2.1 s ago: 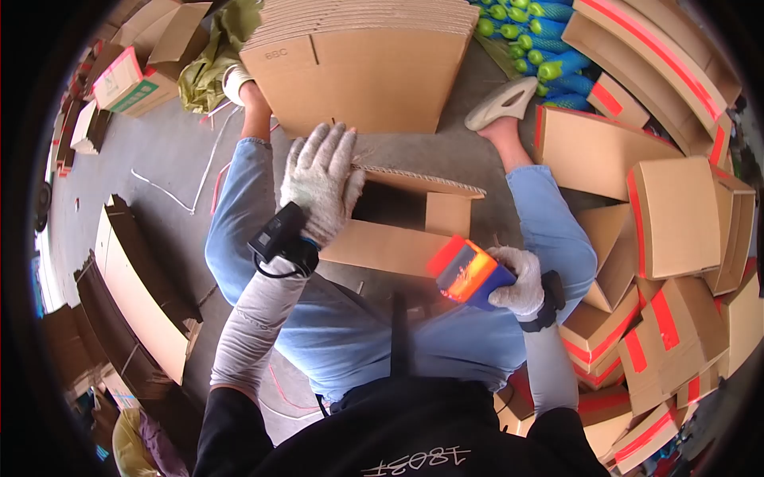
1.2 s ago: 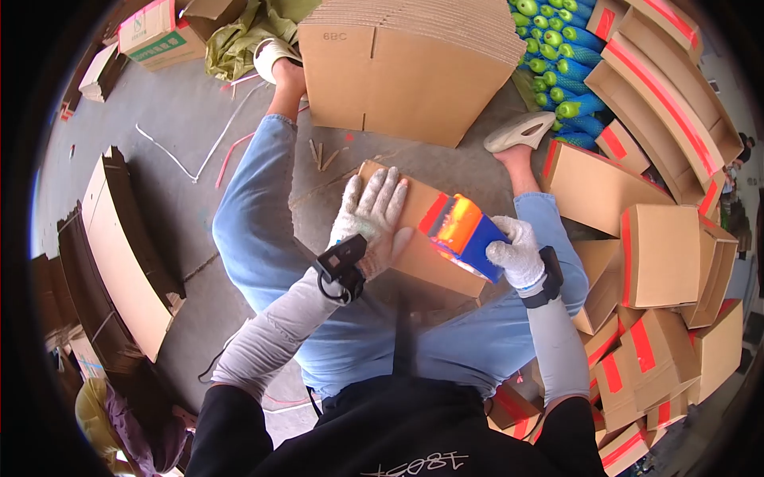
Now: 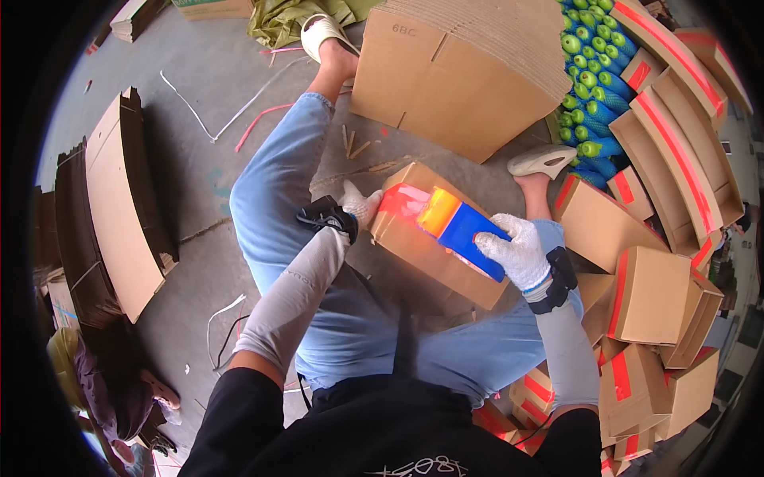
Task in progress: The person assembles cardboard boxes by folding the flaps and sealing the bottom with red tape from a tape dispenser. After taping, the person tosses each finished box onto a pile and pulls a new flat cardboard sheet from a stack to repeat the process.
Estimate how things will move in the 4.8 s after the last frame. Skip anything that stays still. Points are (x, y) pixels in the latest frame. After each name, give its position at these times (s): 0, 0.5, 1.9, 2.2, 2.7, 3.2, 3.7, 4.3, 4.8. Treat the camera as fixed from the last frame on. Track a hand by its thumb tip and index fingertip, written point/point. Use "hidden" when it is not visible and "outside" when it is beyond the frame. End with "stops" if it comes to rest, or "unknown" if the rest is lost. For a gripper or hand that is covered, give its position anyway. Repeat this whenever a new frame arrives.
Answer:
blue and orange tape dispenser with red tape: (462, 231) (517, 277) (536, 271) (636, 447) outside outside (485, 290) (509, 230) (484, 255)
brown cardboard box: (439, 241) (455, 241) (460, 250) (685, 358) outside (657, 476) stops
brown cardboard box: hidden hidden hidden hidden hidden hidden (464, 88) (455, 222) (437, 216)
left hand: (373, 188)/(352, 189) (421, 193)/(403, 167) (412, 212)/(403, 199) (635, 274)/(647, 236) (652, 374)/(669, 366) (389, 62)/(387, 37) (427, 69)/(441, 31) (454, 203)/(466, 177) (398, 157)/(365, 122)
right hand: (476, 242)/(478, 238) (524, 284)/(535, 286) (532, 283)/(521, 284) (621, 452)/(637, 451) outside outside (512, 308)/(490, 283) (486, 263)/(524, 239) (464, 295)/(494, 268)

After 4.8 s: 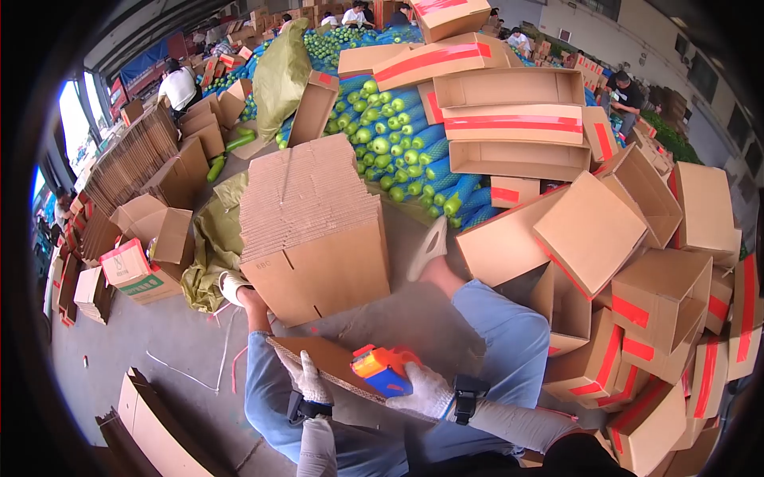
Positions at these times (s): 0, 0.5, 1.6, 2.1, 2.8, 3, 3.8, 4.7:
blue and orange tape dispenser with red tape: (384, 370) (427, 334) (442, 309) (462, 298) (417, 351) (408, 329) (375, 336) (359, 342)
brown cardboard box: (340, 370) (363, 360) (386, 338) (376, 339) (371, 347) (365, 349) (337, 364) (390, 348)
left hand: (302, 353)/(276, 344) (322, 350)/(301, 318) (384, 362)/(359, 350) (370, 341)/(359, 354) (377, 365)/(350, 336) (378, 359)/(350, 333) (315, 345)/(326, 335) (341, 343)/(327, 336)
right hand: (390, 400)/(403, 371) (418, 363)/(440, 336) (456, 309)/(446, 309) (480, 285)/(457, 286) (430, 359)/(424, 345) (424, 325)/(413, 321) (382, 340)/(385, 332) (344, 353)/(371, 335)

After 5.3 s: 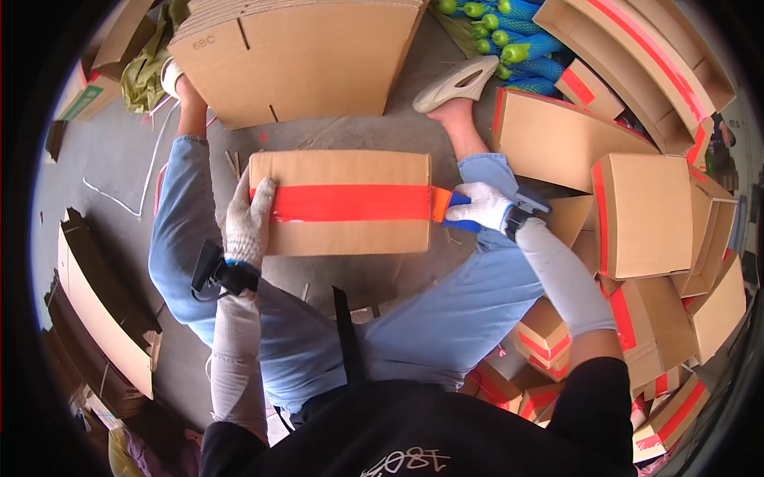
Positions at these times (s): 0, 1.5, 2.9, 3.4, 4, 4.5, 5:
blue and orange tape dispenser with red tape: (454, 209) hidden (387, 188) (361, 222) (468, 151) (421, 225) (361, 201)
brown cardboard box: (343, 203) (758, 206) (730, 160) stops
brown cardboard box: hidden hidden (282, 217) (263, 239) (311, 218) (314, 209) (305, 206)

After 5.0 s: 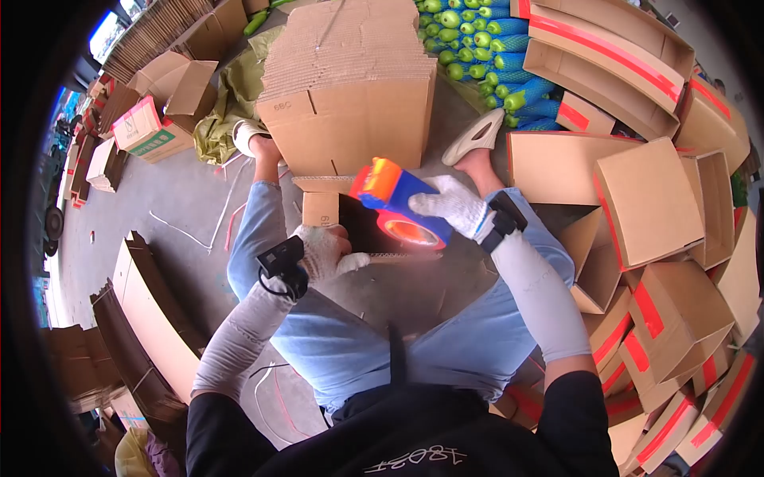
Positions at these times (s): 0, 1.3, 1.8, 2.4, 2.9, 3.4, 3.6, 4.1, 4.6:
blue and orange tape dispenser with red tape: (401, 203) (488, 157) (505, 182) (473, 201) (452, 207) (467, 200) (502, 205) (445, 227) (424, 204)
brown cardboard box: (364, 224) (384, 229) (399, 227) (391, 226) (386, 225) (389, 224) (383, 220) (388, 228) (387, 230)
left hand: (364, 263)/(341, 256) (424, 162)/(426, 139) (450, 200)/(461, 195) (452, 197)/(459, 187) (280, 172)/(287, 164) (386, 271)/(354, 255) (385, 227)/(366, 224) (362, 193)/(347, 159) (373, 234)/(357, 197)
right hand: (410, 201)/(397, 192) (519, 143)/(491, 135) (543, 178)/(513, 166) (502, 204)/(476, 193) (475, 209)/(453, 203) (497, 196)/(476, 187) (539, 193)/(506, 183) (465, 234)/(450, 225) (436, 199)/(428, 196)

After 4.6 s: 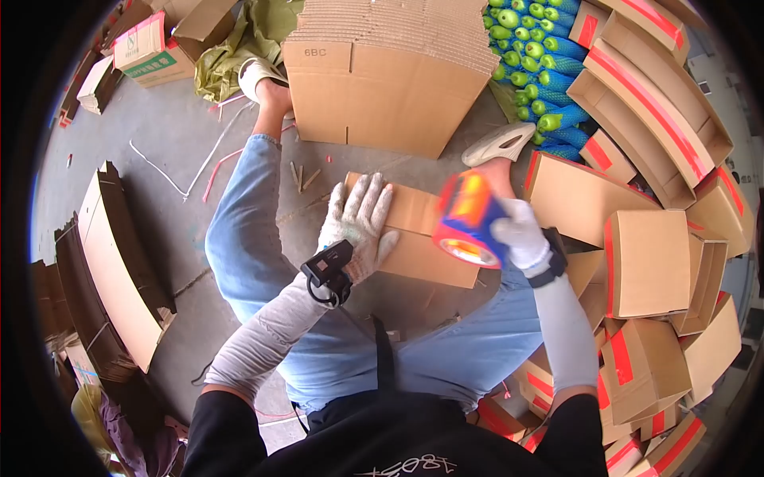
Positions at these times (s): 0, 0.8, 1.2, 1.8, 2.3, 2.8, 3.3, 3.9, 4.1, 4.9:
blue and orange tape dispenser with red tape: (470, 221) (426, 227) (416, 225) (432, 230) (493, 259) (491, 256) (506, 252) (590, 458) outside hidden
brown cardboard box: (412, 233) (381, 237) (419, 235) (418, 238) (411, 237) (403, 241) (396, 235) (612, 307) (634, 444) hidden
left hand: (395, 233)/(385, 186) (289, 190)/(309, 184) (348, 210)/(347, 204) (371, 202)/(344, 166) (358, 201)/(339, 177) (348, 196)/(344, 185) (353, 191)/(351, 191) (514, 289)/(522, 245) (634, 427)/(664, 399) (720, 255)/(734, 227)
right hand: (492, 224)/(471, 210) (435, 236)/(437, 228) (423, 232)/(427, 227) (433, 233)/(458, 228) (485, 258)/(491, 259) (483, 253)/(498, 260) (514, 243)/(507, 262) (569, 466)/(595, 465) outside unknown

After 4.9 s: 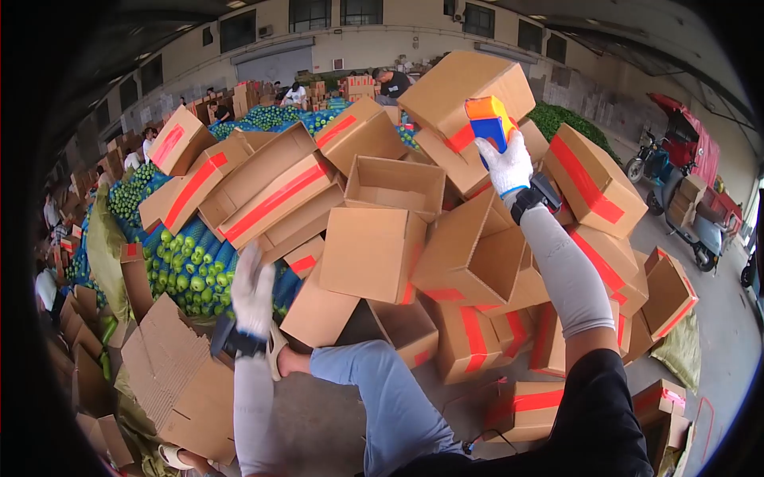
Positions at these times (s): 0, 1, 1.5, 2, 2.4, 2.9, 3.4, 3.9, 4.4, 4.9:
blue and orange tape dispenser with red tape: (491, 126) (321, 445) (243, 389) (267, 440) (273, 440) (264, 394) (255, 445) (267, 434) (280, 450) (251, 442)
brown cardboard box: (466, 95) (354, 181) stops
brown cardboard box: hidden (204, 412) (232, 443) (247, 473) (257, 475) (253, 447) (259, 452) (253, 445) (254, 453) (253, 462)
left hand: (266, 268)/(253, 244) (190, 416)/(169, 404) (230, 461)/(221, 454) (229, 469)/outside outside (244, 471)/(226, 455) (267, 475)/outside (242, 447)/(237, 442) (267, 464)/(237, 450) (262, 463)/(241, 454)
right hand: (476, 142)/(502, 138) (325, 445)/(320, 436) (253, 413)/(247, 389) (282, 450)/(265, 430) (289, 453)/(274, 430) (259, 402)/(261, 390) (259, 450)/(256, 440) (268, 433)/(266, 426) (284, 457)/(283, 444) (252, 448)/(253, 440)

